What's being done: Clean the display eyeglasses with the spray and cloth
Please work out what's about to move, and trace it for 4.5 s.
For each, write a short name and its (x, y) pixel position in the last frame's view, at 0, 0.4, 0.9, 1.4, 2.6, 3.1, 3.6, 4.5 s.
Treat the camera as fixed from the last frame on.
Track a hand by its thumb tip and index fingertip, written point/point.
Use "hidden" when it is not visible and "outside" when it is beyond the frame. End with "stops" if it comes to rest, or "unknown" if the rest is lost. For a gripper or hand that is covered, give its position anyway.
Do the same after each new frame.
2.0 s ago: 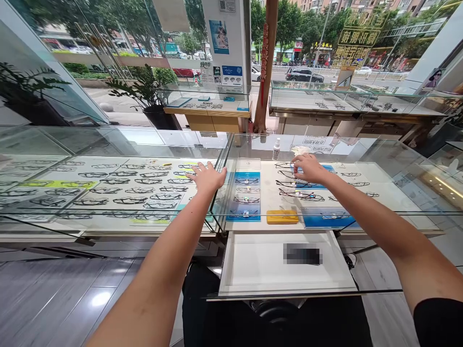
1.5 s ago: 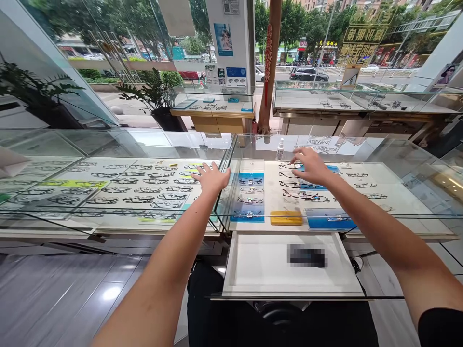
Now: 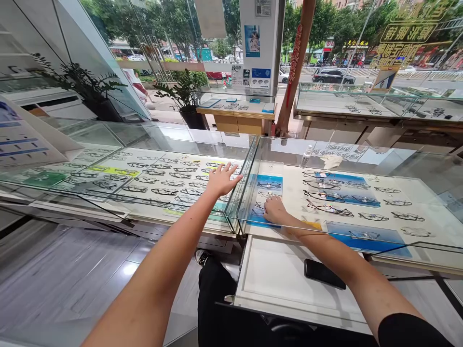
dark thin-framed eyeglasses with tag: (262, 210) (260, 209) (267, 231) (274, 214) (277, 190) stops
thin metal-framed eyeglasses: (269, 185) (269, 185) (269, 185) (269, 185) hidden hidden (271, 184) (268, 209)
right hand: (265, 213)/(266, 211) (262, 210)/(264, 209) (273, 233)/(274, 233) (285, 217)/(289, 218) (270, 221)/(271, 218) unknown

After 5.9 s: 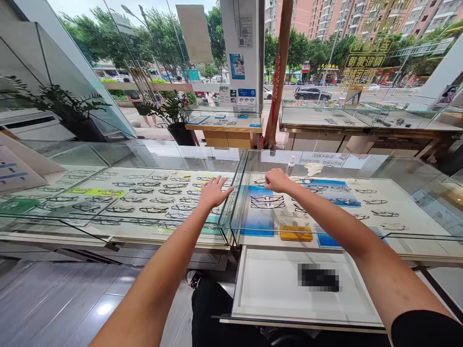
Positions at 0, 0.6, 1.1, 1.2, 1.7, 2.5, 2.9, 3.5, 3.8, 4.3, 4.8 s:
thin metal-framed eyeglasses: (262, 183) (263, 184) (264, 182) (264, 182) (264, 181) (271, 178) stops
left hand: (233, 186)/(227, 178) (232, 186)/(227, 178) (232, 185)/(227, 178) (232, 185)/(227, 178) (233, 187)/(228, 178) (232, 184)/(227, 177) (226, 186)/(220, 179) (225, 187)/(219, 180) (226, 187)/(219, 181) (226, 188)/(220, 183) (281, 189)/(278, 190)
right hand: (268, 185)/(269, 188) (266, 188)/(269, 190) (270, 179)/(267, 184) (270, 177)/(266, 181) (271, 177)/(266, 177) (386, 257)/(385, 263) (399, 276)/(392, 265) (368, 233)/(367, 219) (364, 220)/(363, 209) (340, 232)/(340, 203) (337, 227)/(338, 203)

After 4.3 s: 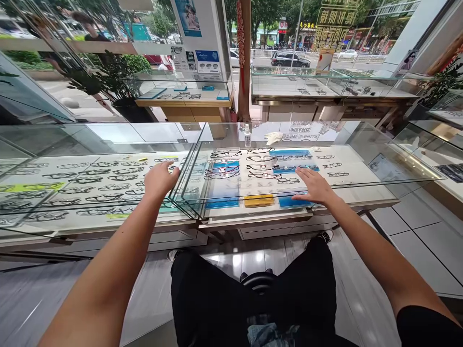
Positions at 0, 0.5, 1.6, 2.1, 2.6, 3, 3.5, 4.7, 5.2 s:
thin dark red-framed eyeglasses: (260, 151) (260, 151) (260, 151) (260, 151) (260, 151) (260, 151) (262, 154) (250, 129) (252, 130)
dark thin-framed eyeglasses with tag: (222, 169) hidden (225, 169) (225, 167) (227, 161) (226, 154) (218, 150) stops
left hand: (178, 168)/(173, 163) (230, 161)/(230, 163) (224, 173)/(221, 171) (223, 174)/(224, 171) (225, 165)/(226, 164) (226, 159)/(224, 158) (264, 165)/(261, 165) (250, 129)/(249, 135) (252, 131)/(250, 139)
right hand: (291, 195)/(294, 170) (289, 191)/(292, 171) (290, 192)/(293, 171) (290, 191)/(293, 171) (290, 191)/(293, 171) (289, 191)/(293, 171) (288, 192)/(293, 172) (250, 126)/(253, 132) (252, 128)/(256, 137)

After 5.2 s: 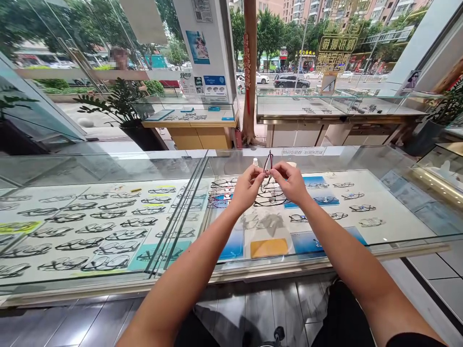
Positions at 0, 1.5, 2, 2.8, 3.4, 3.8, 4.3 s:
thin dark red-framed eyeglasses: (268, 170) (267, 164) (270, 167) (256, 169) (276, 160) (289, 156) (295, 153)
left hand: (268, 173)/(264, 178) (264, 171)/(263, 176) (268, 173)/(267, 178) (256, 164)/(254, 170) (265, 171)/(262, 175) (262, 175)/(262, 168) (263, 187)/(264, 172)
right hand: (269, 169)/(272, 177) (285, 162)/(289, 156) (274, 170)/(284, 157) (282, 179)/(274, 164) (261, 182)/(260, 172) (268, 175)/(266, 169) (273, 170)/(270, 163)

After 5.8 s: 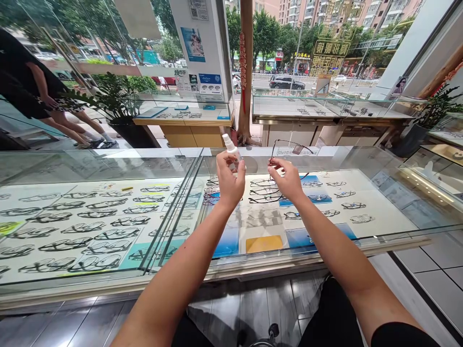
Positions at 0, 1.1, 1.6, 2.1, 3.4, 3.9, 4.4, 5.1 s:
thin dark red-framed eyeglasses: (289, 151) (263, 164) (264, 164) (277, 157) (278, 158) (285, 152) (288, 152) (305, 145)
small spray bottle: (231, 152) (245, 176) (248, 175) (255, 179) (252, 173) (243, 168) stops
left hand: (246, 161)/(236, 156) (244, 156)/(248, 180) (249, 157)/(251, 180) (262, 169)/(257, 190) (259, 167)/(256, 179) (248, 170)/(247, 168) (249, 175)/(242, 161) (281, 169)/(281, 166)
right hand: (269, 168)/(267, 163) (261, 175)/(254, 179) (262, 175)/(255, 178) (273, 160)/(265, 163) (273, 161)/(265, 163) (283, 153)/(275, 155) (285, 152)/(277, 154) (301, 142)/(294, 143)

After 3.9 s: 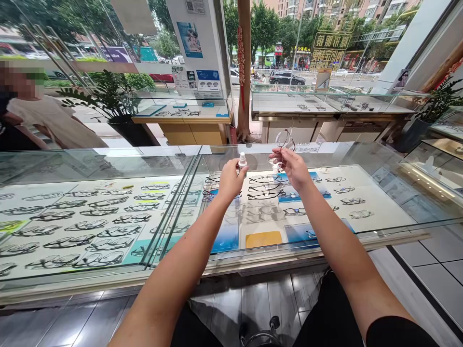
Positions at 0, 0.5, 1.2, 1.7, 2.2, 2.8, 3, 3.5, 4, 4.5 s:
thin dark red-framed eyeglasses: (282, 148) (286, 148) (303, 141) (309, 138) (298, 142) (284, 148) (282, 148) (286, 149) (280, 151) (279, 150)
cream cleaning cloth: hidden hidden hidden (286, 151) (266, 161) (259, 168) (258, 165) (261, 169) (261, 170) (261, 176)
left hand: (246, 167)/(245, 165) (247, 172)/(241, 157) (280, 165)/(280, 162) (284, 149)/(281, 151) (261, 150)/(255, 151) (259, 167)/(252, 168) (259, 164)/(251, 166) (255, 171)/(250, 165) (259, 170)/(261, 162) (262, 171)/(261, 171)
right hand: (280, 149)/(273, 152) (282, 148)/(275, 150) (299, 138)/(292, 139) (304, 136)/(295, 136) (298, 140)/(289, 141) (287, 147)/(279, 149) (284, 149)/(276, 153) (287, 146)/(279, 150) (282, 150)/(274, 154) (282, 151)/(274, 154)

